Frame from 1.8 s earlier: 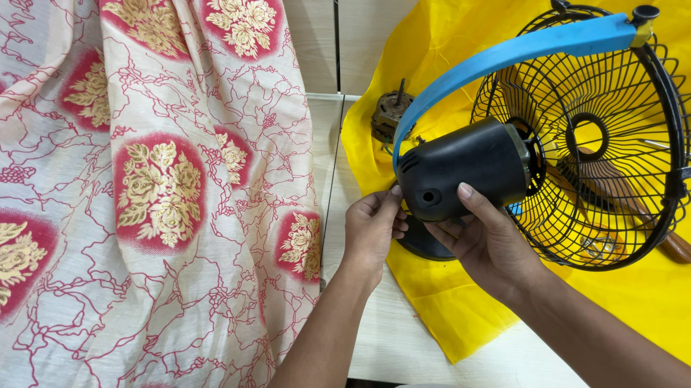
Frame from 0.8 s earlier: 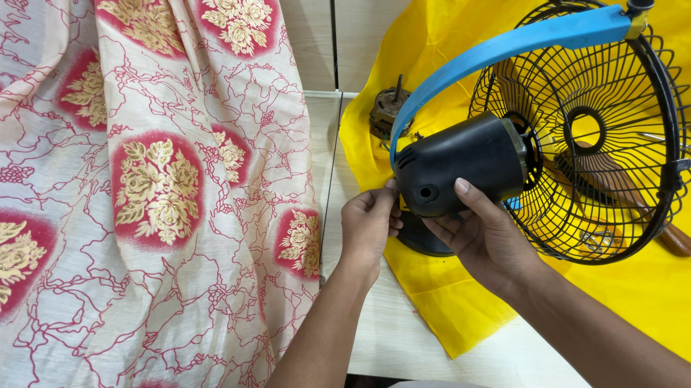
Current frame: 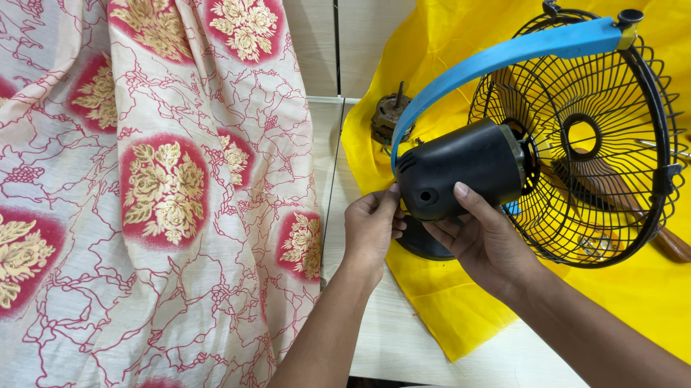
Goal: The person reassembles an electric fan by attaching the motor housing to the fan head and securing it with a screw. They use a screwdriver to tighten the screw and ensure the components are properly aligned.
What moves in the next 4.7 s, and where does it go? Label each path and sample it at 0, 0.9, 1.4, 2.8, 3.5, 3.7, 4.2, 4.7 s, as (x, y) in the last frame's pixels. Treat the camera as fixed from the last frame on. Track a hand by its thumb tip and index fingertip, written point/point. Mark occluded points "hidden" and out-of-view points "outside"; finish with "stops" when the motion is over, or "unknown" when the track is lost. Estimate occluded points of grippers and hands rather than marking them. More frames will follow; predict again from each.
left hand: (396, 187)/(403, 206) (401, 190)/(402, 187) (399, 188)/(407, 196) (397, 189)/(403, 197) (399, 190)/(405, 196) (401, 192)/(404, 194) (399, 191)/(402, 203) (402, 191)/(407, 198)
right hand: (458, 187)/(443, 183) (461, 187)/(444, 183) (461, 187)/(444, 185) (469, 187)/(445, 188) (495, 174)/(451, 182) (496, 175)/(447, 184) (493, 176)/(452, 182) (490, 177)/(454, 184)

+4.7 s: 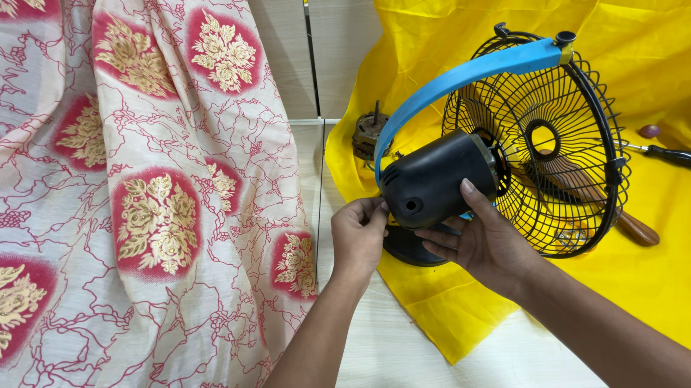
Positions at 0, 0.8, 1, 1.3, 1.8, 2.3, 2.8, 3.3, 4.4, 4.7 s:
left hand: (387, 202)/(392, 208) (383, 199)/(390, 210) (385, 203)/(394, 211) (387, 202)/(392, 205) (384, 197)/(389, 212) (385, 200)/(392, 212) (387, 203)/(389, 203) (382, 209)/(378, 211) (387, 204)/(390, 204) (381, 204)/(383, 203)

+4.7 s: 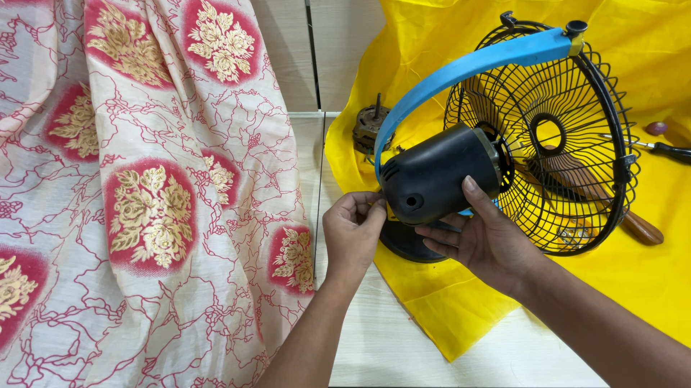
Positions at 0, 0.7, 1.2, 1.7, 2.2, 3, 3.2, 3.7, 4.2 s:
left hand: (382, 199)/(383, 198) (387, 189)/(394, 202) (397, 190)/(398, 204) (398, 194)/(388, 204) (425, 231)/(379, 155) (407, 195)/(380, 166) (412, 207)/(389, 152) (389, 183)/(391, 166) (391, 179)/(394, 177)
right hand: (469, 179)/(433, 188) (473, 177)/(432, 189) (474, 179)/(434, 191) (468, 230)/(452, 230) (620, 194)/(590, 180) (548, 218)/(586, 141) (565, 217)/(592, 146) (579, 221)/(598, 146) (624, 225)/(603, 154)

